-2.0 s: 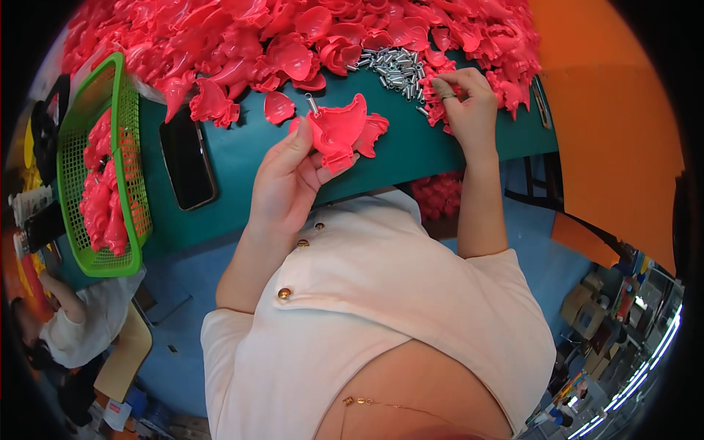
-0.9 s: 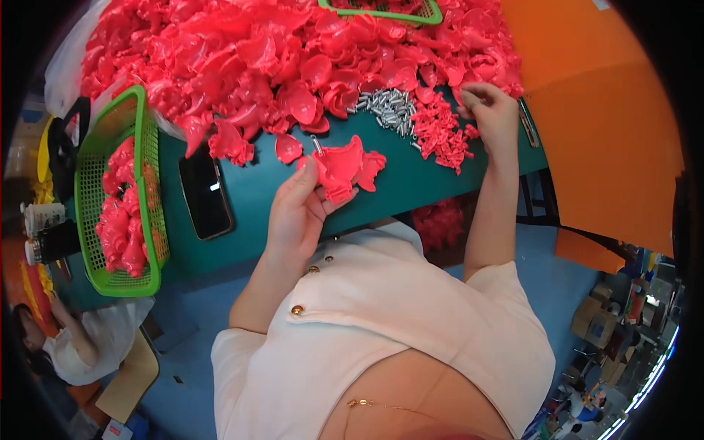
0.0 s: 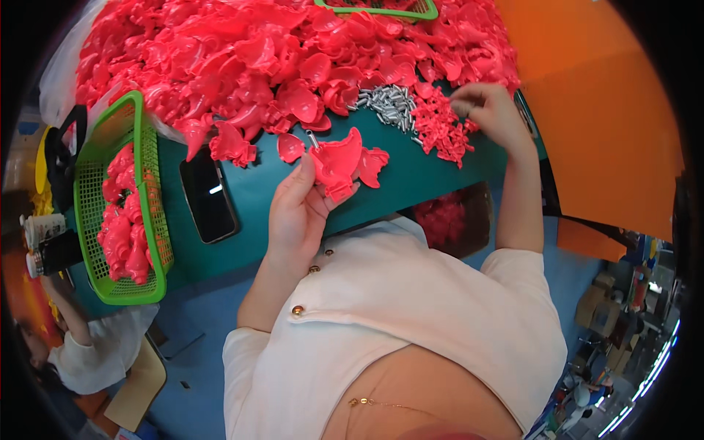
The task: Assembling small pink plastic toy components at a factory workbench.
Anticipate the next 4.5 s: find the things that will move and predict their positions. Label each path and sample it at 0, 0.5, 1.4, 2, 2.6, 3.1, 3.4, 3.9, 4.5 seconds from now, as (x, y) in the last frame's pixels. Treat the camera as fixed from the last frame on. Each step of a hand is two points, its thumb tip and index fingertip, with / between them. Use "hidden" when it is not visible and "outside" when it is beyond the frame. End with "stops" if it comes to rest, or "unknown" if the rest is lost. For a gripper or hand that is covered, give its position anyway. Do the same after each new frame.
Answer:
pink toy shell half with metal pin: (337, 164) (356, 177) (374, 184) (370, 221) (360, 189) (354, 178) (358, 179) (351, 186) (362, 193)
pink toy shell half: hidden hidden hidden hidden hidden (505, 93) (451, 110) (378, 145) (399, 142)
left hand: (301, 156)/(334, 150) (322, 163)/(356, 159) (356, 169)/(376, 176) (367, 205)/(379, 198) (326, 172)/(360, 179) (321, 160)/(358, 164) (321, 163)/(360, 162) (314, 164)/(363, 163) (321, 164)/(371, 168)
right hand: (454, 105)/(453, 102) (451, 164)/(454, 157) (399, 172)/(396, 167) (382, 205)/(383, 203) (473, 110)/(480, 100) (510, 110)/(514, 99) (485, 116)/(463, 103) (399, 187)/(406, 118) (397, 193)/(409, 113)

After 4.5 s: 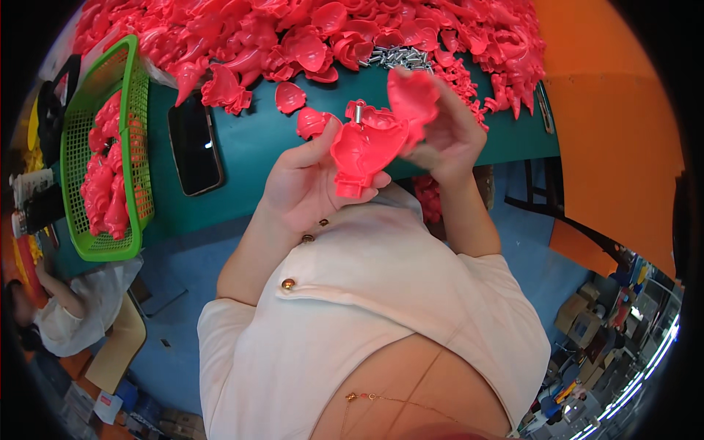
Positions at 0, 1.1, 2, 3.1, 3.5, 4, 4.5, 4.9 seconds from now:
pink toy shell half with metal pin: (363, 154) (356, 122) (358, 120) (352, 125) (358, 133) (361, 124) stops
pink toy shell half: (412, 102) (402, 122) (400, 117) (374, 126) (379, 134) (385, 123) stops
left hand: (321, 117)/(376, 128) (322, 102)/(355, 108) (340, 102)/(362, 91) (364, 118)/(367, 95) (371, 130)/(370, 101) (378, 134)/(368, 95) (378, 140)/(371, 101) (385, 146)/(369, 98)
right hand: (403, 158)/(427, 74) (391, 173)/(415, 90) (388, 170)/(413, 81) (374, 166)/(377, 99) (379, 171)/(384, 112) (381, 168)/(388, 100) stops

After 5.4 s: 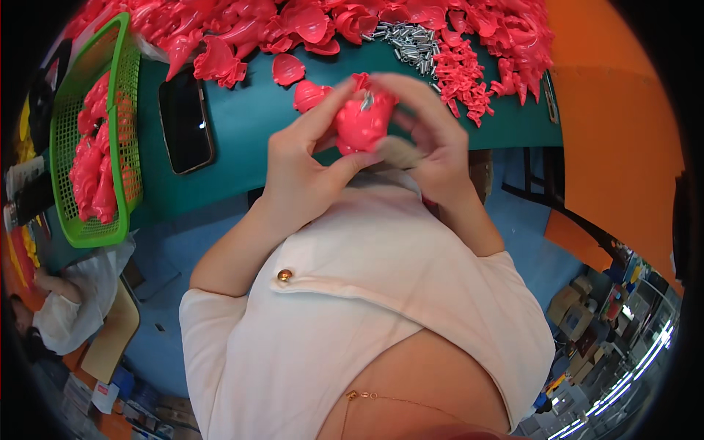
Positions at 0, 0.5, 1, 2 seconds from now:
pink toy shell half with metal pin: (356, 120) (346, 159) (363, 130) hidden
pink toy shell half: (377, 119) (358, 158) (370, 119) hidden
left hand: (374, 156)/(355, 90) (346, 170)/(343, 139) (355, 168)/(334, 125) (156, 102)/(131, 98)
right hand: (383, 138)/(387, 86) (338, 179)/(347, 145) (401, 123)/(380, 101) (409, 64)/(418, 50)

